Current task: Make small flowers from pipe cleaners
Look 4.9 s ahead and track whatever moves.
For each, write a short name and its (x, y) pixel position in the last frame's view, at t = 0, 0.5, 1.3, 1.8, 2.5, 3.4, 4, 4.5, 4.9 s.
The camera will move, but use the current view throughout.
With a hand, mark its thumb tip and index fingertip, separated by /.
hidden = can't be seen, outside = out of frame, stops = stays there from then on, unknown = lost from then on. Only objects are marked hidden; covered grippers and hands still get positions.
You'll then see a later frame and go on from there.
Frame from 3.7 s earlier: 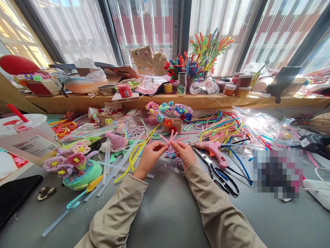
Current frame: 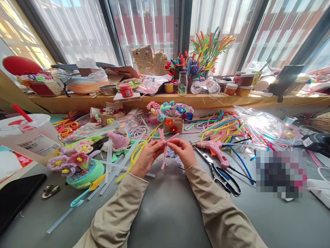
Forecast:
pink pipe cleaner bundle: (165, 143) (167, 143) (164, 142) (163, 145) (157, 142) (161, 142) (166, 140) stops
left hand: (164, 143)/(166, 142) (167, 144)/(168, 143) (162, 143)/(165, 143) (167, 145)/(169, 145) (158, 138)/(160, 138) (163, 140)/(165, 143) (167, 146)/(169, 141) (166, 145)/(168, 143) (167, 144)/(167, 145)
right hand: (169, 144)/(169, 143) (169, 144)/(170, 147) (170, 144)/(170, 144) (166, 148)/(166, 148) (164, 147)/(163, 153) (172, 141)/(171, 139) (173, 142)/(171, 143) (170, 144)/(170, 144) (169, 145)/(168, 146)

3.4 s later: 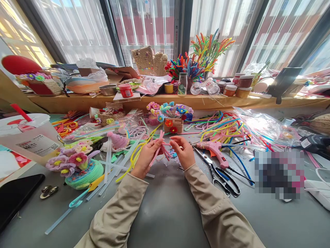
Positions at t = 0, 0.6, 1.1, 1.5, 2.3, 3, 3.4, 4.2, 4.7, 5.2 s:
left hand: (162, 141)/(165, 143) (167, 147)/(169, 141) (166, 145)/(168, 143) (166, 145)/(167, 145) (161, 140)/(164, 143) (161, 140)/(164, 143) (162, 141)/(166, 145) (163, 141)/(168, 143) (161, 139)/(167, 139) (163, 140)/(169, 137)
right hand: (172, 142)/(171, 140) (173, 142)/(170, 143) (170, 144)/(169, 145) (168, 146)/(168, 147) (167, 145)/(167, 148) (172, 145)/(175, 148) (164, 152)/(164, 141) (166, 150)/(167, 141) (166, 150)/(168, 144) (170, 149)/(172, 150)

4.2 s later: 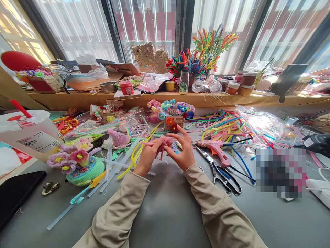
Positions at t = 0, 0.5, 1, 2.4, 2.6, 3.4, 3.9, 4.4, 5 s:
pink pipe cleaner bundle: (163, 141) (164, 141) (165, 139) (165, 138) (164, 137) (165, 139) (157, 137) (160, 138) (169, 142)
left hand: (164, 139)/(169, 141) (162, 137)/(168, 137) (164, 138)/(171, 135) (160, 137)/(169, 132) (159, 136)/(169, 131) (165, 140)/(171, 132) (160, 137)/(165, 133) (164, 139)/(168, 140) (173, 146)/(175, 147)
right hand: (167, 148)/(168, 139) (167, 148)/(169, 142) (171, 147)/(173, 148) (169, 147)/(169, 144) (170, 146)/(171, 145) (168, 144)/(168, 146) (167, 145)/(167, 148) (177, 138)/(173, 145) (171, 141)/(169, 143)

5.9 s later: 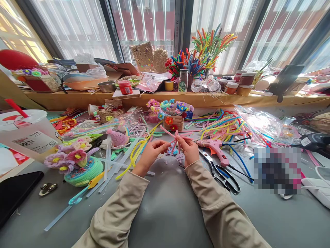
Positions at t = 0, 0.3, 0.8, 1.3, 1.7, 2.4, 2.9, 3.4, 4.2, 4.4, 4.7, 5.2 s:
pink pipe cleaner bundle: (176, 137) (180, 136) (166, 140) (164, 141) (160, 139) (157, 138) (156, 137) (160, 138) (160, 137) (162, 138) (167, 141) (172, 139)
left hand: (171, 145)/(170, 148) (165, 141)/(164, 146) (163, 139)/(166, 138) (166, 141)/(168, 142) (161, 138)/(162, 140) (160, 137)/(162, 139) (159, 136)/(160, 138) (161, 138)/(163, 139) (161, 138)/(163, 139) (163, 140)/(165, 140) (168, 144)/(171, 140) (155, 137)/(156, 129)
right hand: (177, 137)/(176, 139) (182, 135)/(181, 136) (168, 143)/(166, 141) (166, 147)/(164, 149) (166, 148)/(164, 151) (168, 144)/(164, 145) (169, 143)/(165, 144) (168, 144)/(166, 146) (176, 138)/(174, 148) (181, 135)/(176, 141) (173, 139)/(169, 140) (179, 136)/(175, 140)

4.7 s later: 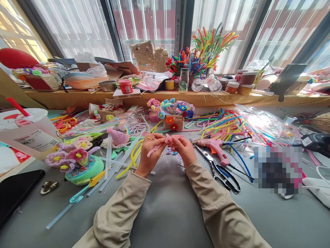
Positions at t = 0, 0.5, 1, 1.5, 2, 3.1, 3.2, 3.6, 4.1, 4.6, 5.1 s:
left hand: (169, 143)/(171, 139) (155, 136)/(157, 128) (166, 140)/(167, 141) (166, 141)/(168, 139) (170, 146)/(172, 145) (167, 143)/(168, 139) (167, 143)/(167, 140) (166, 143)/(165, 138) (169, 144)/(169, 142) stops
right hand: (173, 138)/(169, 139) (179, 135)/(175, 139) (179, 135)/(175, 139) (177, 136)/(175, 139) (173, 140)/(172, 143) (173, 141)/(172, 145) (173, 140)/(173, 145) (172, 141)/(173, 146) (174, 140)/(174, 145) (173, 140)/(174, 144) (172, 142)/(171, 142)

